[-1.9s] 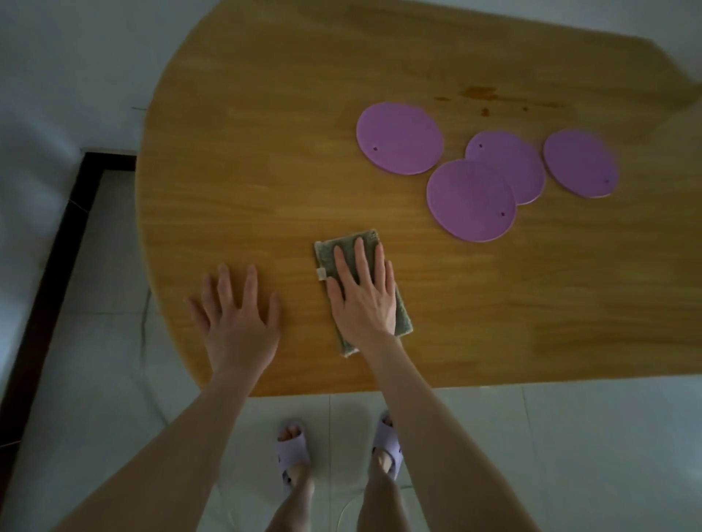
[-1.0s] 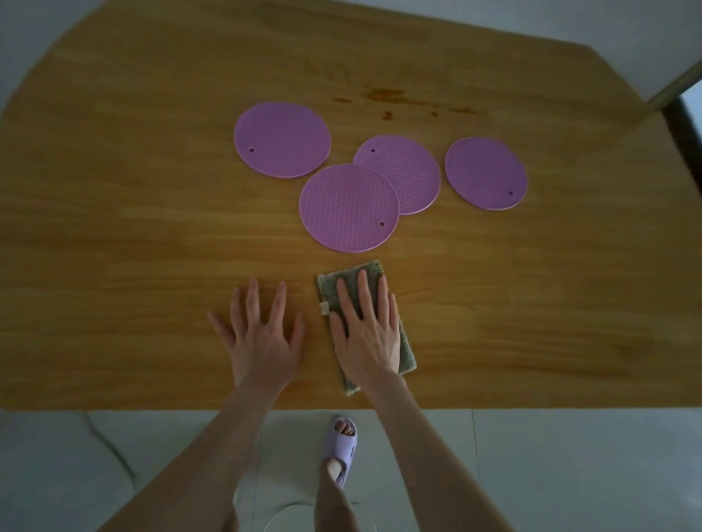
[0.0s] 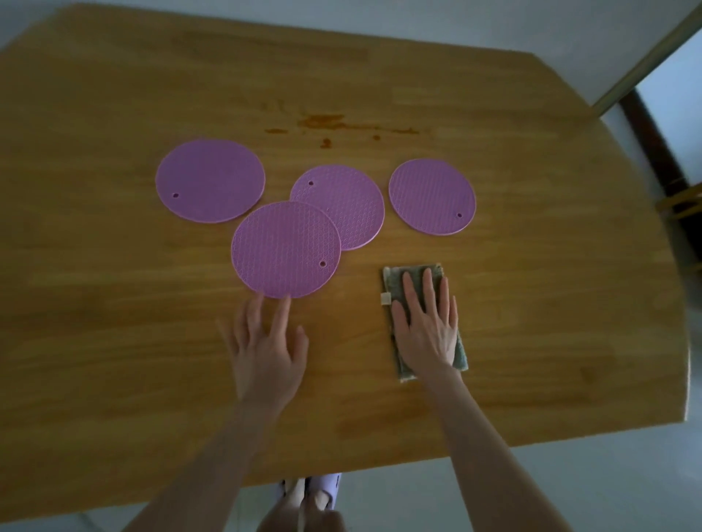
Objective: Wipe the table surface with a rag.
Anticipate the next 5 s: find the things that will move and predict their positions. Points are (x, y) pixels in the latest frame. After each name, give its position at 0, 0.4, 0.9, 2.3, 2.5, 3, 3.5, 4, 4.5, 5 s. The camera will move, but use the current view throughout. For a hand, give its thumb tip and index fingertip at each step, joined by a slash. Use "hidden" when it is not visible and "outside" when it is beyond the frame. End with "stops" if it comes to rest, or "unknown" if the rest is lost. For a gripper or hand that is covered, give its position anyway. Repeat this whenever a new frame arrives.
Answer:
green folded rag: (423, 320) (409, 293) (447, 286) (422, 268) (424, 275) (493, 276) (516, 262) (518, 231) (492, 171) (460, 135)
left hand: (297, 325)/(284, 300) (347, 286)/(326, 258) (354, 272)/(332, 245) (361, 260)/(343, 231) (361, 263)/(342, 232) (407, 250)/(386, 231) (447, 213)/(432, 190) (449, 215)/(431, 195) (443, 207)/(423, 194) (375, 197)/(353, 176)
right hand: (396, 301)/(409, 271) (384, 275)/(394, 249) (420, 265)/(428, 237) (394, 255)/(389, 229) (396, 267)/(392, 240) (469, 258)/(471, 233) (491, 246)/(494, 224) (495, 217)/(494, 197) (470, 159)/(472, 138) (436, 123)/(435, 106)

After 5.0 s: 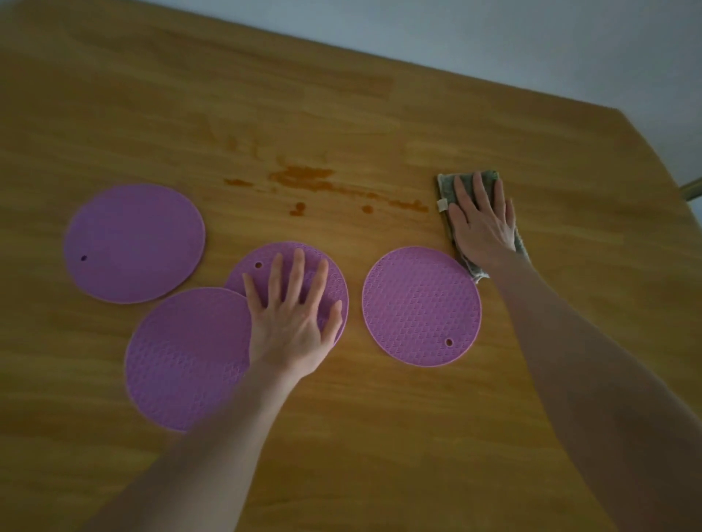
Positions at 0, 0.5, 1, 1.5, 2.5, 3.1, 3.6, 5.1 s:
green folded rag: (482, 223) (361, 193) (347, 195) (344, 185) (270, 173) (285, 184) (278, 178) (233, 143)
left hand: (337, 301)/(320, 261) (336, 302)/(318, 264) (335, 302)/(316, 263) (338, 302)/(319, 265) (339, 299)/(320, 263) (328, 291)/(312, 265) (201, 246)/(168, 213) (204, 252)/(175, 226)
right hand: (452, 202)/(457, 175) (325, 183)/(324, 154) (309, 191)/(301, 166) (310, 181)/(302, 154) (235, 176)/(219, 154) (248, 183)/(236, 157) (238, 183)/(232, 158) (191, 138)/(190, 111)

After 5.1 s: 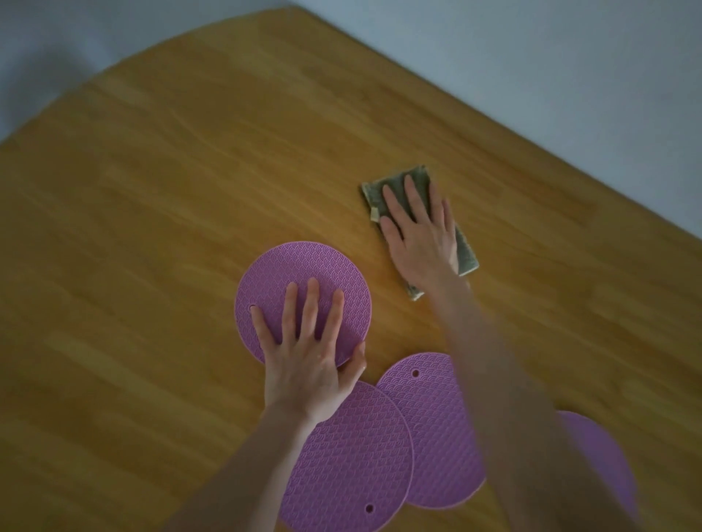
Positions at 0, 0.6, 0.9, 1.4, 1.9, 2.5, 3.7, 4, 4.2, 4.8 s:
green folded rag: (419, 230) (483, 253) (391, 235) (385, 194) (428, 264) (518, 327) (665, 398) (674, 431) outside outside
left hand: (361, 344)/(334, 296) (359, 343)/(333, 295) (361, 346)/(334, 298) (359, 344)/(334, 296) (359, 342)/(332, 294) (360, 341)/(336, 290) (549, 467)/(491, 402) (564, 472)/(504, 396) (566, 476)/(504, 396) (552, 529)/(510, 455)
right hand: (383, 214)/(387, 182) (453, 229)/(464, 200) (352, 219)/(352, 187) (347, 177)/(349, 148) (391, 246)/(395, 212) (488, 302)/(498, 268) (640, 373)/(655, 339) (649, 407)/(662, 371) (677, 451)/(697, 417) outside

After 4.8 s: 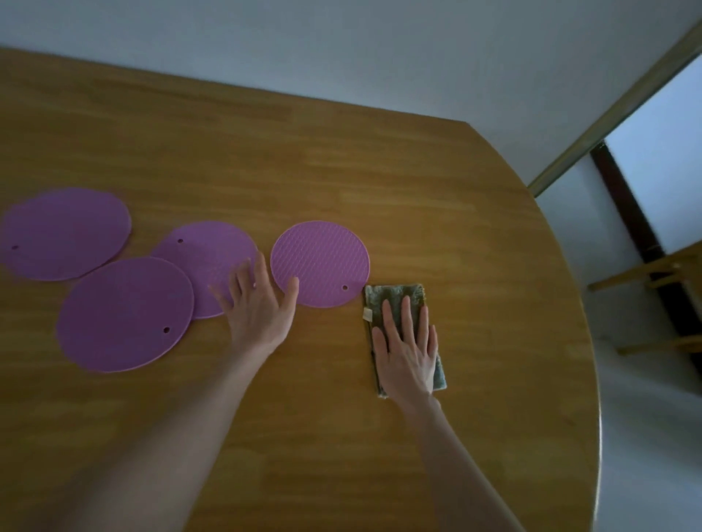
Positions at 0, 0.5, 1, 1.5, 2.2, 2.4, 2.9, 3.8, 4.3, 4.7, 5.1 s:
green folded rag: (404, 339) (341, 461) (341, 459) (371, 317) (347, 428) (347, 422) (384, 424) (411, 325) (399, 280) (392, 264) (450, 260)
left hand: (293, 277)/(256, 252) (299, 405)/(293, 385) (301, 386)/(293, 382) (324, 319)/(317, 309) (291, 451)/(286, 415) (290, 417)/(277, 376) (284, 414)/(272, 379) (346, 299)/(335, 273) (349, 272)/(336, 241) stops
right hand: (378, 328)/(391, 297) (307, 448)/(315, 413) (358, 378)/(354, 372) (414, 322)/(416, 316) (355, 442)/(366, 395) (317, 408)/(335, 357) (351, 406)/(369, 371) (382, 305)/(396, 278) (370, 264)/(378, 240) (362, 249)/(366, 228) (427, 242)/(436, 225)

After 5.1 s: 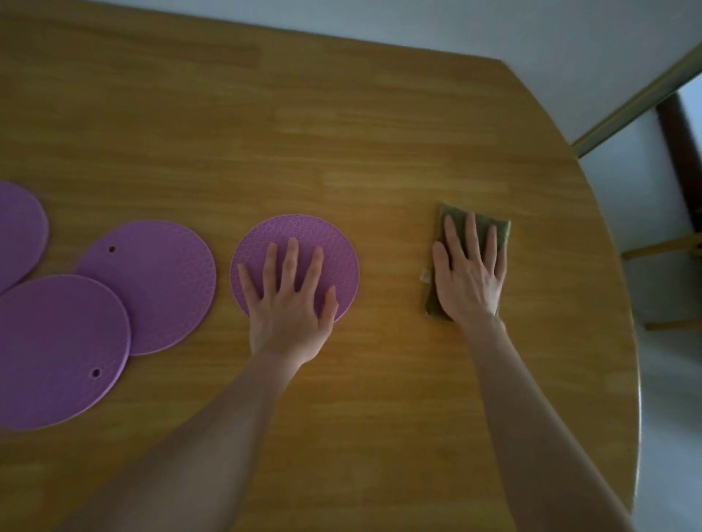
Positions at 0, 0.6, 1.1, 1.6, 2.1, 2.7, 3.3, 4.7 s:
green folded rag: (467, 264) (498, 322) (506, 369) (538, 513) outside (476, 505) (315, 452) (180, 447)
left hand: (330, 287)/(314, 247) (329, 292)/(314, 253) (438, 415)/(418, 365) (438, 422)/(419, 375) (428, 518)/(407, 448) (294, 516)/(280, 455) (173, 510)/(166, 441) (35, 518)/(33, 462)
right hand: (437, 242)/(452, 215) (469, 297)/(487, 269) (479, 343)/(489, 308) (507, 481)/(525, 434) (548, 527)/(573, 481) (446, 470)/(475, 430) (275, 432)/(298, 385) (131, 423)/(162, 372)

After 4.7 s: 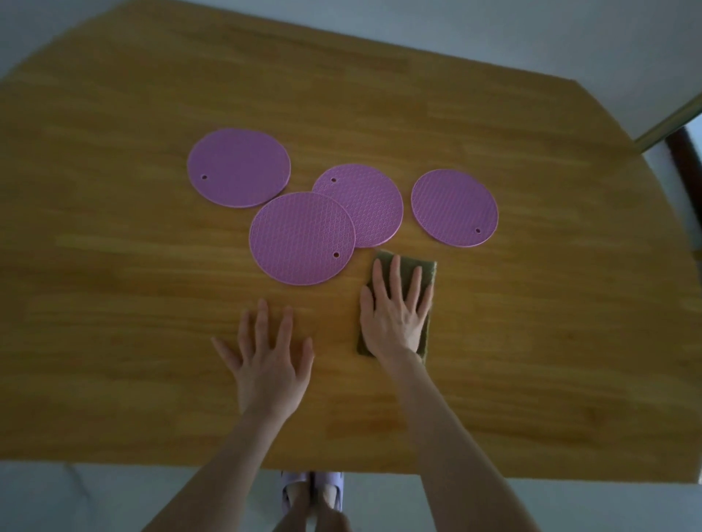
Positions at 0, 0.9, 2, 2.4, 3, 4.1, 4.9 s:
green folded rag: (396, 307) (326, 365) (241, 352) (226, 391) (125, 383) (45, 350) (95, 298)
left hand: (308, 341)/(288, 315) (251, 369)/(226, 339) (102, 363)/(97, 326) (34, 381)/(25, 347) (6, 396)/outside outside outside
right hand: (365, 286)/(379, 257) (289, 352)/(300, 323) (208, 326)/(237, 296) (189, 372)/(214, 339) (85, 375)/(106, 338) (3, 331)/(43, 297) (56, 286)/(85, 256)

